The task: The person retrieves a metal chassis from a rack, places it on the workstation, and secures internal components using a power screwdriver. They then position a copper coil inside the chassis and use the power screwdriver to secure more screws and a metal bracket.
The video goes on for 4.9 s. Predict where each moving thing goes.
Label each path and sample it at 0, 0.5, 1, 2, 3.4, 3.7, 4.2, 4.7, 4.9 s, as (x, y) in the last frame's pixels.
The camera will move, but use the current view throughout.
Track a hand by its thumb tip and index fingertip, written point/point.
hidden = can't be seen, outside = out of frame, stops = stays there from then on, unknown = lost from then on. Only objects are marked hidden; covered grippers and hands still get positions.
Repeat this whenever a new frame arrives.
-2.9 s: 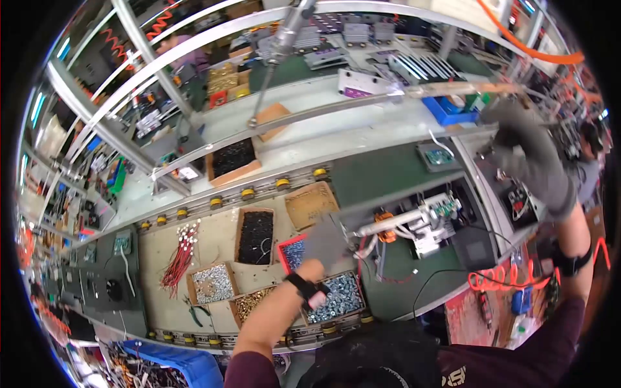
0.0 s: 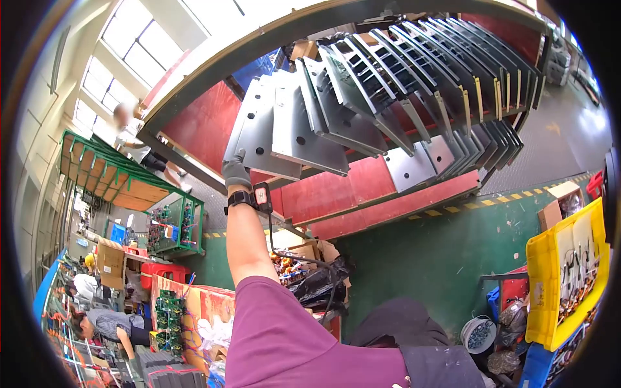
silver metal plate with green circuit board and capacitors: (335, 112) (335, 112) (283, 147) (274, 133) (227, 135) (200, 142) (190, 170) (310, 209) (424, 254)
silver metal plate with green circuit board: (301, 131) (291, 137) (283, 143) stops
silver metal plate with green circuit board: (359, 92) (359, 92) (359, 92) (330, 86) (304, 107) (298, 107) (277, 110) (280, 128) (280, 128)

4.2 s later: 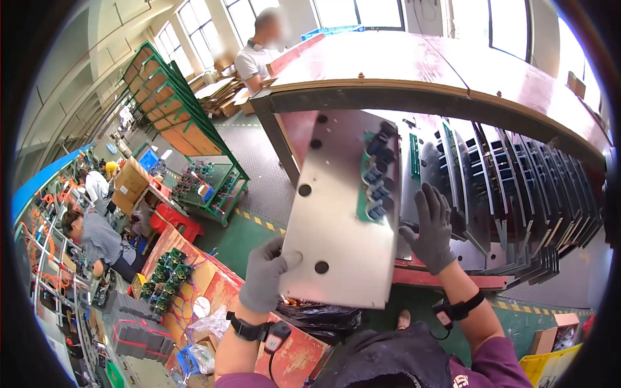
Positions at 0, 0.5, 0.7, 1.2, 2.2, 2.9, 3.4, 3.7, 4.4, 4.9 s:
silver metal plate with green circuit board and capacitors: (344, 209) (432, 291) (473, 354) hidden hidden hidden hidden hidden hidden hidden
silver metal plate with green circuit board: (415, 165) (414, 187) (414, 187) hidden hidden hidden hidden hidden hidden hidden
left hand: (299, 257)/(302, 240) (352, 322)/(370, 297) (418, 370)/(431, 344) unknown
right hand: (402, 229)/(416, 193) (487, 317)/(497, 307) (529, 368)/(539, 358) unknown

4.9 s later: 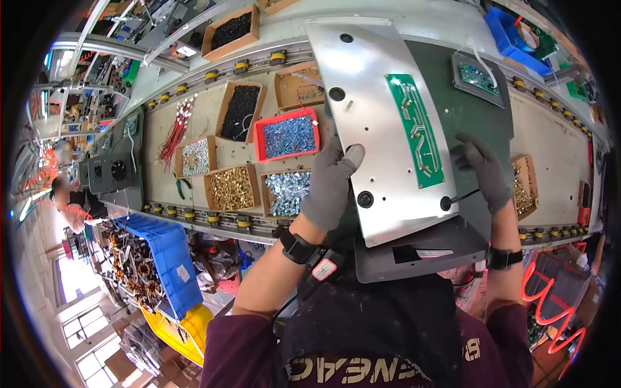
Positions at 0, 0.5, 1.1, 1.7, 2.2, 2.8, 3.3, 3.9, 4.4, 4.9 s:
red power screwdriver: (457, 296) (457, 296) (457, 296) (457, 296) (457, 296) (470, 283) (427, 303) (323, 288) (317, 285) (326, 295)
left hand: (360, 147)/(364, 136) (358, 166)/(345, 172) (363, 183)/(363, 189) (239, 197)/(228, 190) (233, 195)/(228, 189) (221, 196)/(222, 196) (244, 194)/(243, 189) (244, 198)/(242, 194) (234, 196)/(239, 189) (290, 248)/(302, 249)
right hand: (465, 150)/(461, 142) (443, 153)/(438, 127) (444, 166)/(440, 150) (504, 196)/(507, 185) (453, 322)/(460, 317) (461, 295)/(459, 285) (424, 305)/(429, 301) (311, 304)/(325, 285) (302, 302)/(318, 283) (308, 313)/(333, 289)

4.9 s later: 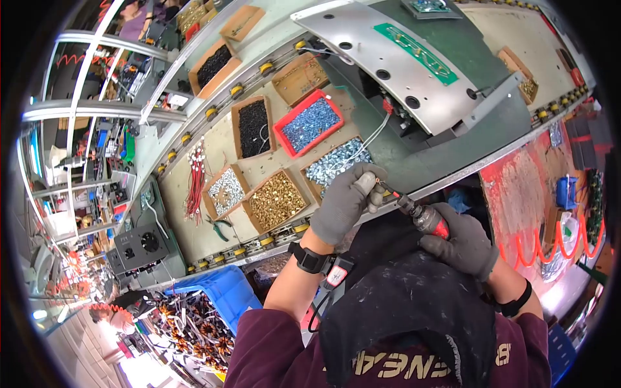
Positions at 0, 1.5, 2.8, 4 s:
red power screwdriver: (429, 220) (454, 52) (491, 204) (465, 200)
left hand: (373, 174)/(383, 177) (412, 102)/(400, 118) (416, 120)/(402, 136) (419, 117)/(401, 133)
right hand: (423, 245)/(432, 207) (433, 33)/(435, 47) (496, 228)/(489, 202) (459, 217)/(473, 189)

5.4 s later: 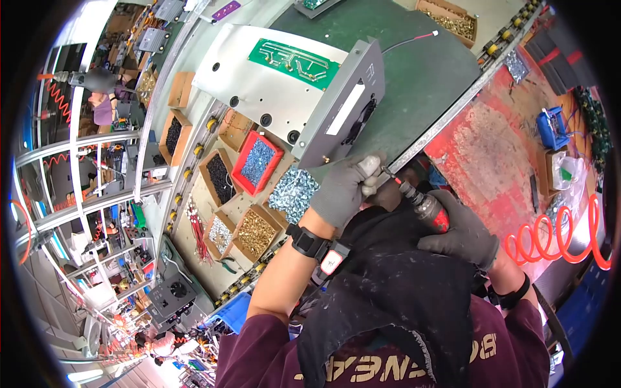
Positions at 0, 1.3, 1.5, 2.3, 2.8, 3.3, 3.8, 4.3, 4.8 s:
silver metal plate with green circuit board and capacitors: (272, 82) (272, 82) (272, 82) (267, 64) (267, 65) (281, 78) stops
red power screwdriver: (431, 211) (446, 133) (436, 116) (435, 116) (435, 108) (475, 151) (496, 150) (499, 75) (142, 87)
left hand: (370, 151)/(384, 162) (375, 134)/(382, 145) (318, 163)/(352, 166) (382, 94)/(389, 69) (377, 96)/(386, 78) (247, 95)/(239, 72) (264, 167)/(256, 163) (248, 172)/(246, 168) (207, 147)/(214, 136)
right hand: (421, 246)/(430, 197) (444, 165)/(443, 127) (435, 142)/(434, 111) (432, 140)/(435, 111) (435, 131)/(438, 99) (471, 156)/(471, 142) (489, 147)/(491, 148) (488, 65)/(488, 67) (112, 82)/(121, 59)

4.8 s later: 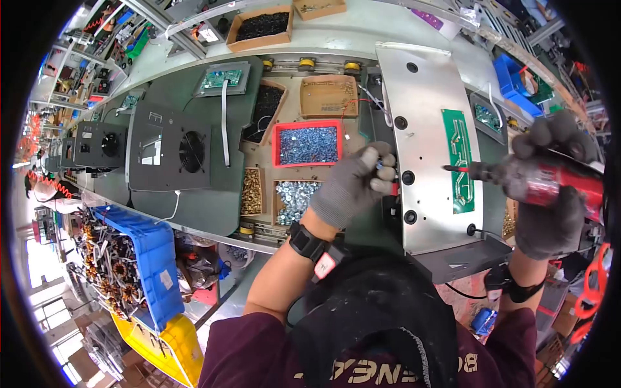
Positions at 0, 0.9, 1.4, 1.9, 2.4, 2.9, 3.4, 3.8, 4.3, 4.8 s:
red power screwdriver: (539, 182) (528, 196) (520, 176) (485, 120) (479, 131) (511, 170) (520, 216) (513, 244) (490, 219) (487, 238)
left hand: (366, 145)/(382, 146) (429, 149)/(434, 174) (420, 163)/(405, 165) (413, 177)/(397, 156) (405, 168)/(394, 152) (409, 151)/(417, 175) (426, 165)/(425, 202) (424, 169)/(425, 208) (386, 189)/(389, 211) (364, 192)/(374, 188)
right hand: (576, 207)/(567, 135) (523, 210)/(539, 161) (510, 180)/(521, 139) (461, 123)/(458, 95) (454, 136)/(456, 116) (502, 180)/(506, 121) (510, 228)/(524, 173) (492, 262)/(509, 212) (460, 223)/(471, 197) (454, 245)/(460, 228)

